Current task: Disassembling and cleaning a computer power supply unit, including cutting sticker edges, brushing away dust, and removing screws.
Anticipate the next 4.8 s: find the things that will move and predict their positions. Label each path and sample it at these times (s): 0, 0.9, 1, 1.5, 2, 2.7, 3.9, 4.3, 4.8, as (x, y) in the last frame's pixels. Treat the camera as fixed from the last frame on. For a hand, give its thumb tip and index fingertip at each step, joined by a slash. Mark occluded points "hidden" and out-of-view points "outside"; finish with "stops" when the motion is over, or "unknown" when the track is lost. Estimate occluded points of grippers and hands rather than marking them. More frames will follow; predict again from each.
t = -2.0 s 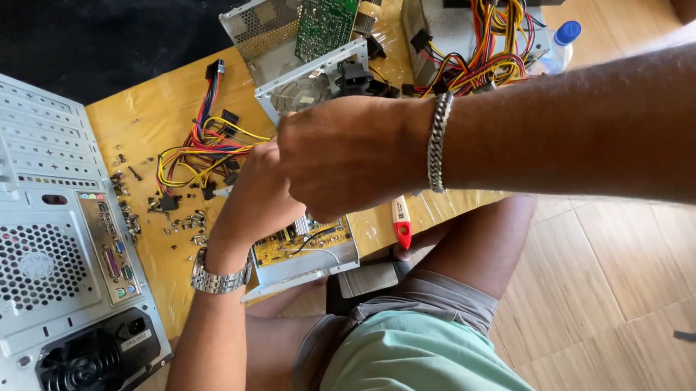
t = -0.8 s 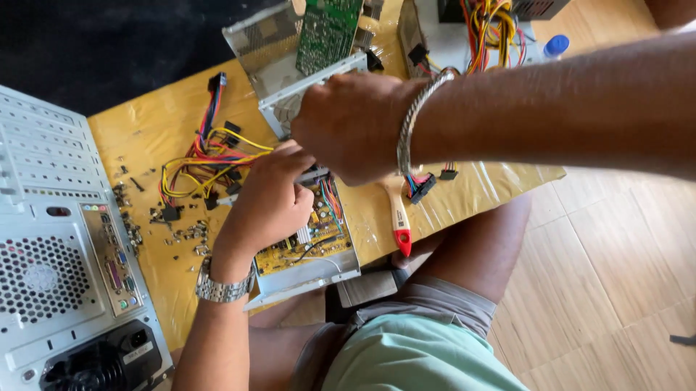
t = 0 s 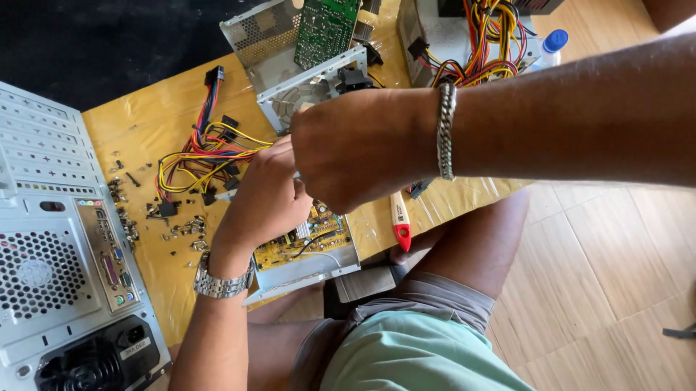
open power supply unit with yellow circuit board: (301, 241) (302, 240) (305, 239) (307, 236) (304, 239) (313, 228) (320, 220) (322, 224) (331, 203)
green-handled screwdriver: hidden hidden hidden hidden hidden hidden (303, 177) (294, 171) (502, 129)
left hand: (290, 179)/(292, 181) (306, 177)/(298, 188) (290, 181)/(293, 181) (292, 180)/(294, 175) (296, 183)/(301, 177) (337, 168)/(333, 160) (323, 175)/(322, 142) (328, 159)/(330, 153) (329, 186)/(322, 133)
right hand: (337, 161)/(362, 166) (334, 159)/(355, 171) (341, 148)/(363, 164) (329, 140)/(339, 138) (326, 146)/(331, 151) (337, 192)/(317, 165) (330, 151)/(307, 112) (323, 151)/(306, 111) (529, 134)/(532, 72)

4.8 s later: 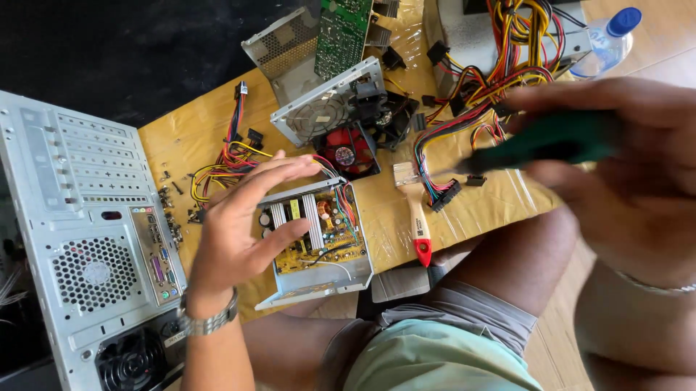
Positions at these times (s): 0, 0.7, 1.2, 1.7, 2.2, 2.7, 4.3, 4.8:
open power supply unit with yellow circuit board: (313, 237) (299, 251) (288, 255) (277, 285) (312, 279) (323, 272) (331, 251) (321, 256)
green-handled screwdriver: (522, 147) (538, 155) stops
wooden paintbrush with red tip: (416, 213) (416, 213) (416, 213) (426, 264) (412, 353) (438, 322) (574, 202) (519, 189)
left hand: (311, 220)/(307, 166) (303, 307)/(285, 302) (290, 303)/(274, 295) (223, 319)/(257, 271) (304, 339)/(337, 295) (316, 336)/(350, 291) (322, 324)/(330, 286) (314, 341)/(328, 314)
right hand: (532, 169)/(541, 94) (597, 162)/(604, 151) (401, 289)/(404, 257) (408, 284)/(418, 274) (380, 355)/(384, 332) (413, 306)/(404, 284) (508, 209)/(531, 166) (511, 200)/(533, 183)

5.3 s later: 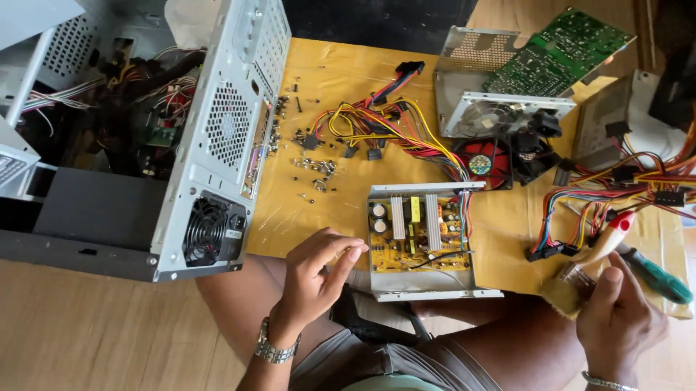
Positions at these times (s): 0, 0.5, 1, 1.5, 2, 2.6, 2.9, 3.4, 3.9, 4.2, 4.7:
black power socket with yellow wire: hidden hidden (574, 114) (574, 114) (577, 125) (582, 138) (580, 196) (513, 291) (528, 273) (556, 377) (491, 345)
left hand: (358, 251)/(363, 246) (367, 243)/(370, 233) (367, 229)/(363, 221) (362, 220)/(358, 217) (366, 240)/(367, 229) (362, 246)/(365, 234) (360, 242)/(366, 238) (506, 307)/(507, 277) (500, 296)/(501, 264) (486, 315)/(487, 286) (484, 317)/(481, 296)
right hand: (614, 273)/(614, 256) (599, 279)/(585, 263) (599, 291)/(593, 270) (623, 228)/(630, 209) (549, 141)/(549, 143) (578, 141)/(572, 154) (564, 218)/(599, 192) (515, 311)/(523, 277) (535, 298)/(537, 265) (562, 381)/(569, 367) (513, 362)/(499, 354)

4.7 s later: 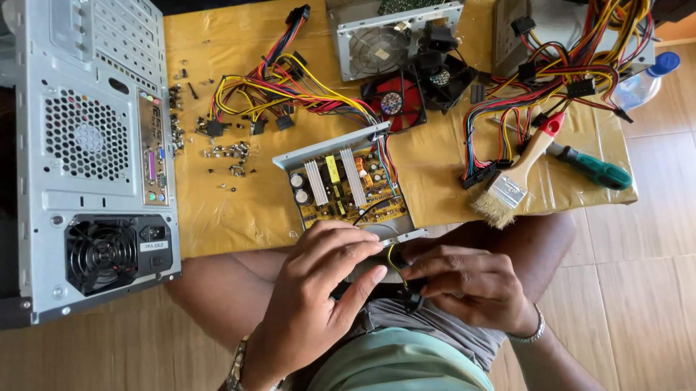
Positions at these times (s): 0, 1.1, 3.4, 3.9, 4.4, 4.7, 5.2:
open power supply unit with yellow circuit board: (346, 192) (344, 185) (324, 151) stops
green-handled screwdriver: (570, 155) (570, 155) hidden hidden (505, 264) (511, 263) (511, 268)
black power socket with yellow wire: (411, 289) (412, 223) (386, 185) stops
small metal screw: hidden hidden hidden hidden hidden (359, 247) (396, 239)
left hand: (383, 267)/(381, 246) (404, 233)/(398, 226) (244, 187)/(239, 180) (232, 196)/(237, 196) (302, 246)/(297, 244) (352, 249)/(355, 244) (390, 245)/(395, 240)
right hand: (431, 301)/(424, 295) (423, 232)/(431, 209) unknown

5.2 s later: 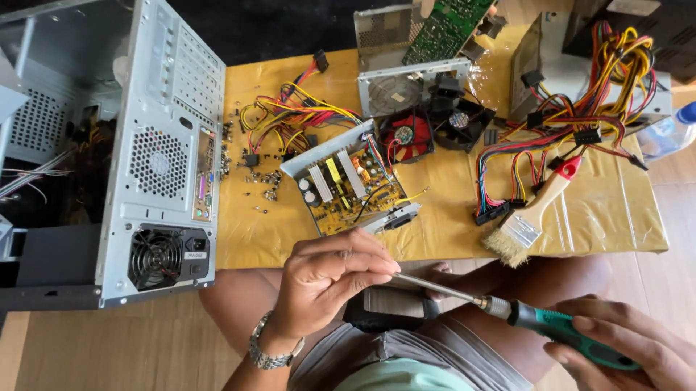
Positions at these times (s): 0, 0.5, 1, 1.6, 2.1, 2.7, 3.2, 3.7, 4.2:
green-handled screwdriver: (518, 313) (507, 314) (504, 308) (499, 300) (491, 278) (473, 284) stops
black power socket with yellow wire: (399, 219) (399, 219) (399, 219) (386, 207) (387, 200) hidden hidden hidden hidden
small metal screw: (394, 274) (402, 278) (424, 239) (420, 224) (417, 199) hidden hidden hidden hidden
left hand: (388, 279)/(393, 274) (398, 282)/(404, 274) (415, 237)/(400, 204) (400, 208)/(399, 189) (402, 202)/(398, 187) (412, 216)/(408, 211) (410, 214)/(408, 210) (397, 206)/(402, 216) (395, 205)/(401, 215)
right hand: (551, 351)/(582, 314) (515, 340)/(537, 319) (516, 331)/(521, 307) (512, 326)/(520, 308) (505, 304)/(514, 288) (472, 311)/(498, 297) (486, 294)/(479, 280) (472, 298)/(480, 284) (471, 292)/(479, 270)

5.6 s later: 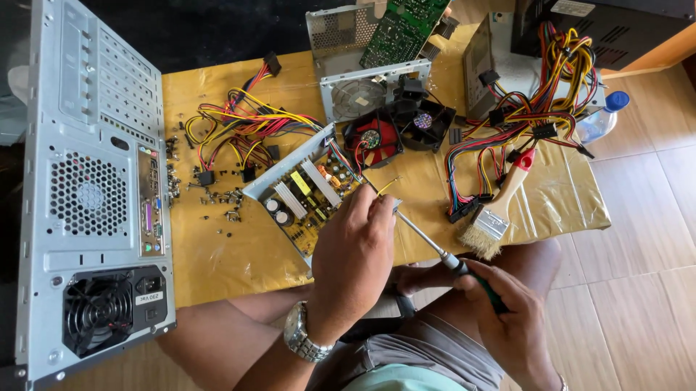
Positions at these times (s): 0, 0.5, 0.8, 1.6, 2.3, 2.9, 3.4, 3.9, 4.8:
open power supply unit with yellow circuit board: (313, 195) (311, 196) (311, 196) (312, 194) (309, 197) (306, 198) (307, 202) (305, 208) (305, 208)
green-handled screwdriver: (457, 266) (452, 268) (454, 265) (455, 266) (456, 263) (457, 260) (464, 258) (483, 279) (467, 282)
left hand: (385, 211)/(384, 218) (380, 211)/(381, 218) (376, 213)/(383, 207) (369, 213)/(381, 206) (364, 218)/(378, 199) (369, 211)/(375, 201) (372, 217)/(374, 212) (267, 199)/(260, 192) (204, 186)/(206, 187)
right hand: (462, 283)/(462, 266) (451, 291)/(458, 273) (455, 283)/(461, 283) (455, 285)/(460, 267) (476, 266)/(467, 257) (460, 273)/(467, 255) (480, 259)/(478, 278) (493, 287)/(484, 277) (473, 295)/(469, 275)

